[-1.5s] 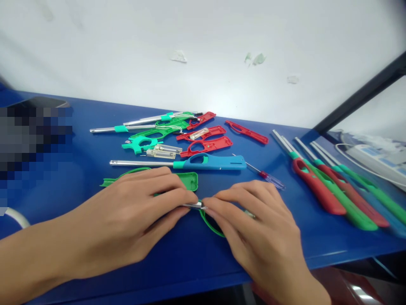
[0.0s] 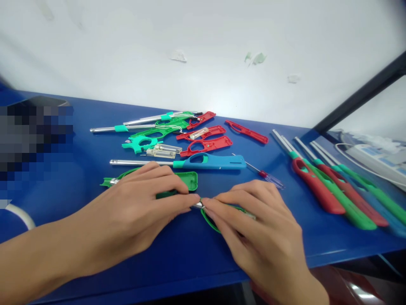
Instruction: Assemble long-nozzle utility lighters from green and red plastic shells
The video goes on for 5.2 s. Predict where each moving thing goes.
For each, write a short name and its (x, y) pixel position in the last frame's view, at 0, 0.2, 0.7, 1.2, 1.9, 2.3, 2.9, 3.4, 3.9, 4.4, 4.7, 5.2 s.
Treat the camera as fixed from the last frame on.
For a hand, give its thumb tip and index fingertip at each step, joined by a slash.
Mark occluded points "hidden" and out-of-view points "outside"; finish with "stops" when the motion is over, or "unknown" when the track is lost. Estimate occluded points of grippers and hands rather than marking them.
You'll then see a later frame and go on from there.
green lighter body with metal nozzle: (202, 207) (204, 203) (203, 204) (201, 205) (208, 209) (207, 208) (207, 208) (206, 208) (207, 209) (211, 210) stops
left hand: (178, 198)/(199, 205) (182, 197)/(199, 199) (181, 193)/(200, 200) (179, 197)/(192, 209) (184, 200)/(192, 208) (184, 201)/(192, 209) (182, 199)/(192, 209) (183, 199)/(192, 208) (182, 202)/(192, 211) (166, 201)/(212, 205) (167, 201)/(213, 208) (164, 196)/(214, 206)
right hand: (217, 206)/(203, 207) (210, 207)/(200, 197) (206, 210)/(200, 202) (206, 210)/(199, 206) (250, 223)/(241, 210) (252, 223)/(234, 217) (253, 223)/(232, 213) (246, 223)/(228, 206) (247, 225)/(231, 216) (253, 221)/(235, 210) (253, 212)/(244, 209) (250, 212)/(245, 208)

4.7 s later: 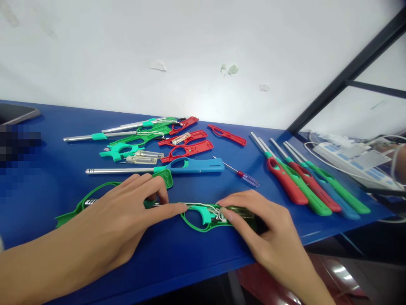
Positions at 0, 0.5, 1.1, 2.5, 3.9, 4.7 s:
right hand: (227, 210)/(219, 208) (226, 211)/(222, 208) (229, 203)/(224, 209) (235, 211)/(227, 207) stops

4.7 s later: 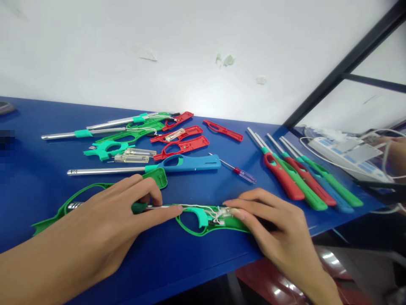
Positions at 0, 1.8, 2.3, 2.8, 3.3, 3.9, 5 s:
green lighter body with metal nozzle: (185, 212) (185, 211) (185, 211) (185, 211) (182, 212) (183, 211) (174, 214)
left hand: (136, 206)/(190, 208) (130, 211)/(187, 210) (130, 211)/(186, 209) (134, 208)/(182, 205) (144, 212)/(176, 214) (144, 214)/(180, 215) unknown
right hand: (235, 208)/(225, 209) (231, 210)/(224, 208) (231, 210)/(225, 206) (221, 244)/(213, 206) (217, 247)/(206, 214) (227, 252)/(221, 197) (248, 213)/(234, 193)

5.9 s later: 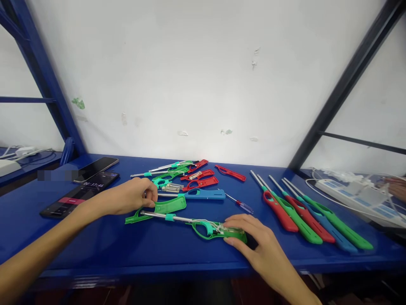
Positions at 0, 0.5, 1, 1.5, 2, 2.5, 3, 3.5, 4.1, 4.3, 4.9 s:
green plastic cover shell: (159, 208) (157, 179) (239, 206) (245, 217) (251, 216) (254, 217) (237, 215) (230, 229) (228, 231) (232, 226) (218, 231)
left hand: (156, 205)/(152, 207) (152, 174)/(151, 176) (207, 201)/(214, 186) (183, 219)/(192, 223) (183, 217)/(192, 223) (182, 217)/(192, 223) (182, 219)/(193, 221) (182, 218)/(195, 219) (184, 219)/(194, 221) (184, 219)/(193, 222) (186, 220)/(194, 210)
right hand: (227, 237)/(222, 229) (228, 235)/(225, 219) (251, 210)/(243, 208) (255, 212)/(252, 213) (258, 213)/(256, 215) (264, 218)/(258, 216) (247, 210)/(248, 209) (244, 218)/(243, 218) (228, 237)/(227, 224) (228, 230)/(230, 221) (219, 236)/(216, 223)

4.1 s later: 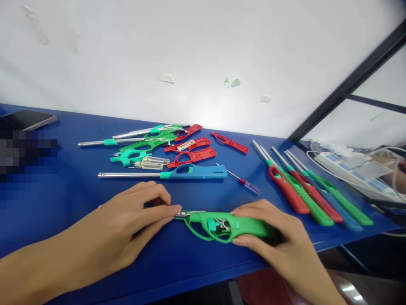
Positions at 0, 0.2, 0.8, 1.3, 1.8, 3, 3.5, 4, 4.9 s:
green plastic cover shell: (233, 225) (240, 221) (219, 227) (219, 227) (215, 227) (216, 231) (215, 218) (213, 226) (210, 230)
left hand: (168, 215)/(184, 216) (168, 214)/(182, 216) (172, 217)/(184, 199) (167, 214)/(185, 215) (172, 216)/(179, 221) (174, 219)/(181, 223) (153, 211)/(186, 207) (171, 220)/(184, 215) (155, 222)/(186, 225)
right hand: (233, 236)/(234, 218) (236, 228)/(238, 216) (221, 233)/(217, 219) (219, 235)/(216, 219) (218, 234)/(212, 219) (221, 239)/(216, 234) (219, 228)/(214, 217) (222, 233)/(214, 223) (217, 244)/(211, 227)

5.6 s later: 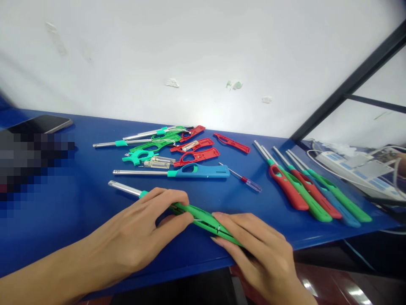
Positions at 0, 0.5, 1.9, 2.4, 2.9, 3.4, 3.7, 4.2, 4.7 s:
left hand: (176, 215)/(191, 219) (158, 212)/(188, 220) (169, 218)/(189, 222) (170, 218)/(190, 222) (186, 208)/(177, 216) (164, 210)/(196, 211) (160, 211)/(195, 216) (165, 213)/(197, 218) (183, 212)/(196, 211)
right hand: (221, 237)/(214, 220) (222, 237)/(214, 222) (223, 236)/(214, 222) (223, 238)/(215, 222) (224, 239)/(216, 223) (225, 236)/(216, 224) (226, 235)/(216, 225) (225, 234)/(215, 225) (205, 226)/(198, 222)

